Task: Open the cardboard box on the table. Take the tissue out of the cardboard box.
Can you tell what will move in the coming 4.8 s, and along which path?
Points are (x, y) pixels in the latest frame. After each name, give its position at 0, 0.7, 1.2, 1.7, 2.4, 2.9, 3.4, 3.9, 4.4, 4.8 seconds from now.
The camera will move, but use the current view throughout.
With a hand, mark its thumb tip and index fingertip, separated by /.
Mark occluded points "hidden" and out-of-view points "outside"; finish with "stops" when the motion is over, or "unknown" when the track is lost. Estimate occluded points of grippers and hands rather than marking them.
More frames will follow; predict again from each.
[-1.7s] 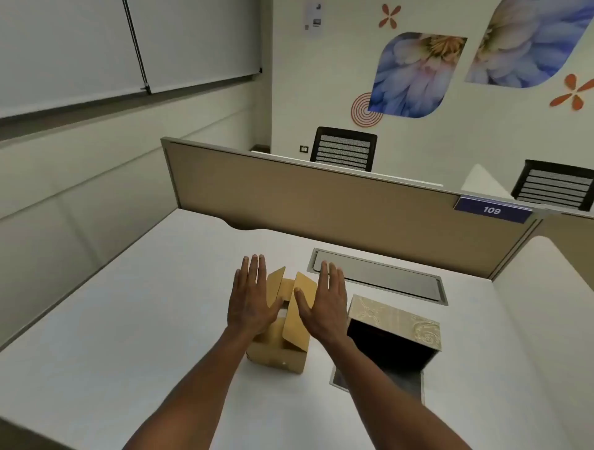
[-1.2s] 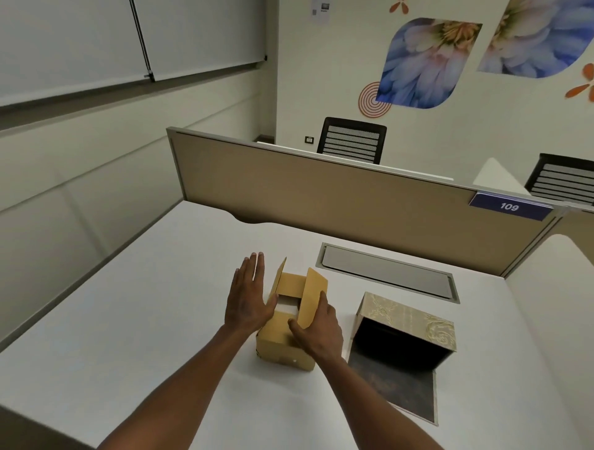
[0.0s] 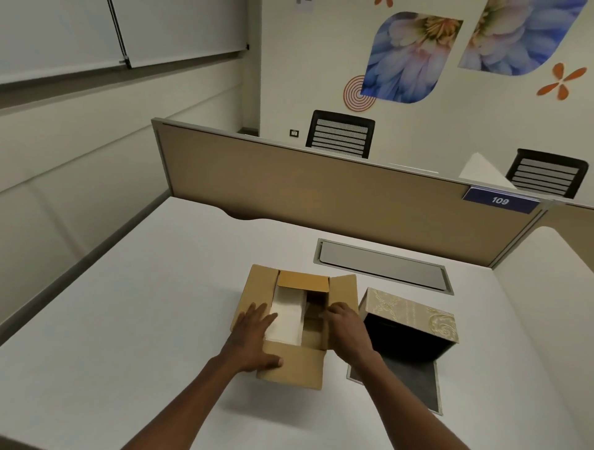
brown cardboard box: (295, 325) (297, 320) (301, 319) (308, 312) (308, 311) (308, 309) (308, 308) (308, 308) (311, 309) (311, 313)
stack of white tissues: (286, 315) (286, 315) (286, 315) (291, 304) (289, 309) (289, 308) (290, 308) (289, 309) (292, 307) (295, 304)
right hand: (326, 328)/(319, 312) (316, 298)/(315, 270) (321, 297)/(317, 274) (301, 290)/(312, 288) (279, 304)/(294, 315) (282, 300)/(295, 316) (284, 297)/(290, 311) (280, 305)/(291, 309) (282, 305)/(290, 309) (287, 295)/(299, 294)

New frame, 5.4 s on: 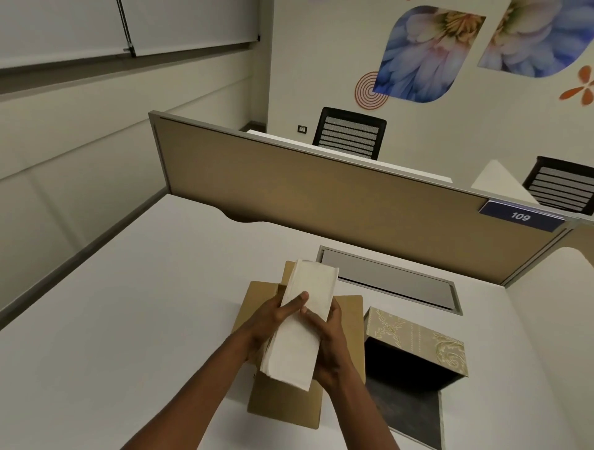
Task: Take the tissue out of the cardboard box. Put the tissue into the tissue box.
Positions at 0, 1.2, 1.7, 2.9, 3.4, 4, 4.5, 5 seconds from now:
stack of white tissues: (300, 325) (291, 347) (299, 352) (326, 378) (371, 392) (437, 416) (450, 439) (416, 410)
left hand: (307, 295)/(306, 292) (287, 323)/(309, 329) (300, 326)/(323, 334) (334, 343)/(329, 328) (383, 383)/(370, 357) outside/(407, 402) (433, 436)/(395, 395) (407, 393)/(386, 384)
right hand: (300, 308)/(319, 294) (327, 334)/(324, 323) (323, 334)/(320, 329) (327, 358)/(338, 339) (386, 376)/(373, 361) (456, 402)/(429, 387) (507, 446)/(495, 443) (460, 412)/(453, 415)

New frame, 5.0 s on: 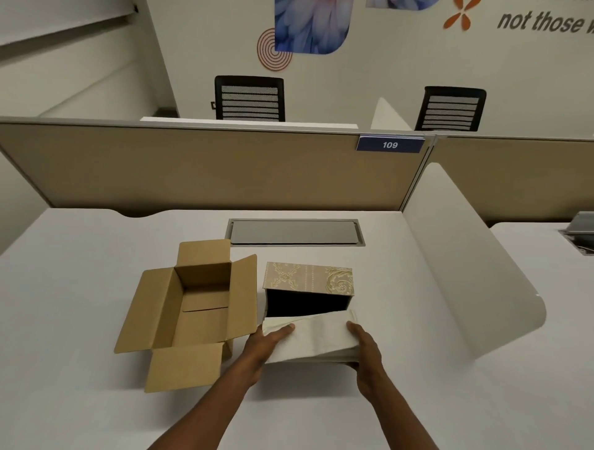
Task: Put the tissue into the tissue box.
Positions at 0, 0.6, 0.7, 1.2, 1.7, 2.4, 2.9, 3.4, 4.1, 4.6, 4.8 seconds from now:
stack of white tissues: (311, 338) (304, 333) (305, 334) (305, 329) (304, 329) stops
left hand: (295, 326)/(285, 325) (278, 303)/(259, 316) (276, 305)/(258, 317) (280, 315)/(262, 316) (276, 314)/(257, 317) (277, 313)/(257, 305) (298, 332)/(299, 308) (277, 319)/(272, 300) (266, 312)/(263, 309) (267, 314)/(263, 316) (268, 315)/(264, 317)
right hand: (346, 326)/(346, 331) (340, 320)/(346, 324) (345, 317)/(348, 325) (339, 323)/(344, 323) (341, 324)/(341, 327) (340, 323)/(355, 319) (308, 330)/(310, 309) (334, 328)/(349, 308) (340, 322)/(349, 304) (343, 318)/(354, 303) (333, 288)/(343, 273)

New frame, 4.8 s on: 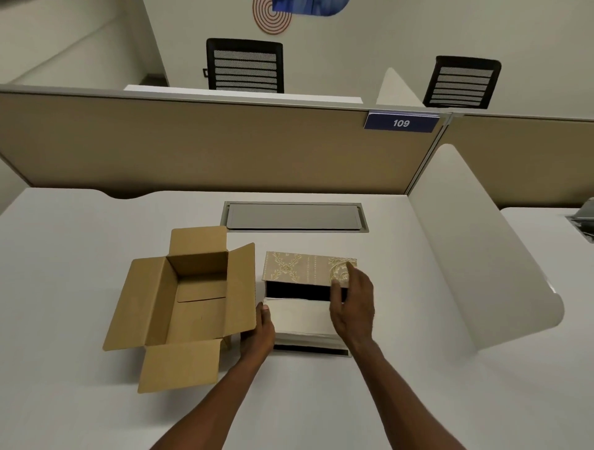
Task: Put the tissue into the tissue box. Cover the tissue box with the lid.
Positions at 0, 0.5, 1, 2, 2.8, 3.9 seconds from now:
stack of white tissues: (304, 321) (308, 324) (306, 326) (317, 329) (330, 343) (330, 343)
beige patterned tissue box with hinged lid: (310, 276) (310, 277) (311, 286) (319, 292) (329, 305) (329, 310)
left hand: (268, 308)/(264, 309) (266, 306)/(263, 302) (265, 306)/(265, 310) (274, 320)/(274, 328) (287, 327)/(286, 337) (290, 338)/(284, 330)
right hand: (338, 282)/(349, 266) (303, 280)/(317, 258) (301, 295)/(316, 268) (303, 298)/(318, 272) (317, 316)/(325, 296) (314, 326)/(309, 289)

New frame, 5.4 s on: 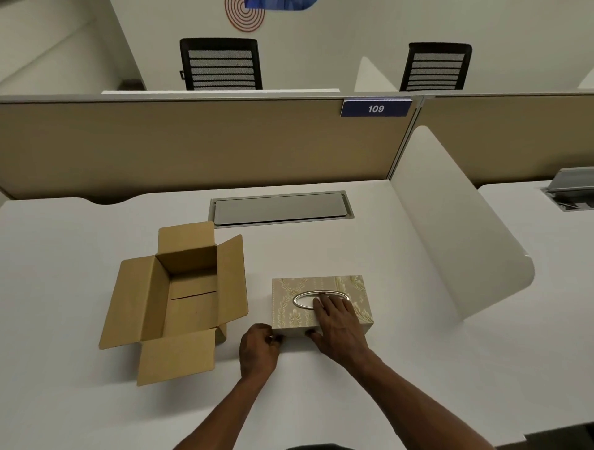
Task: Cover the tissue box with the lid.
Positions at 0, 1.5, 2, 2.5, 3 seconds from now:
left hand: (278, 341)/(273, 332) (309, 298)/(275, 298) (292, 292)/(273, 297) (279, 304)/(277, 302) (284, 305)/(271, 289)
right hand: (311, 338)/(320, 307) (336, 299)/(362, 286) (355, 291)/(364, 286) (369, 303)/(360, 311) (358, 305)/(374, 286)

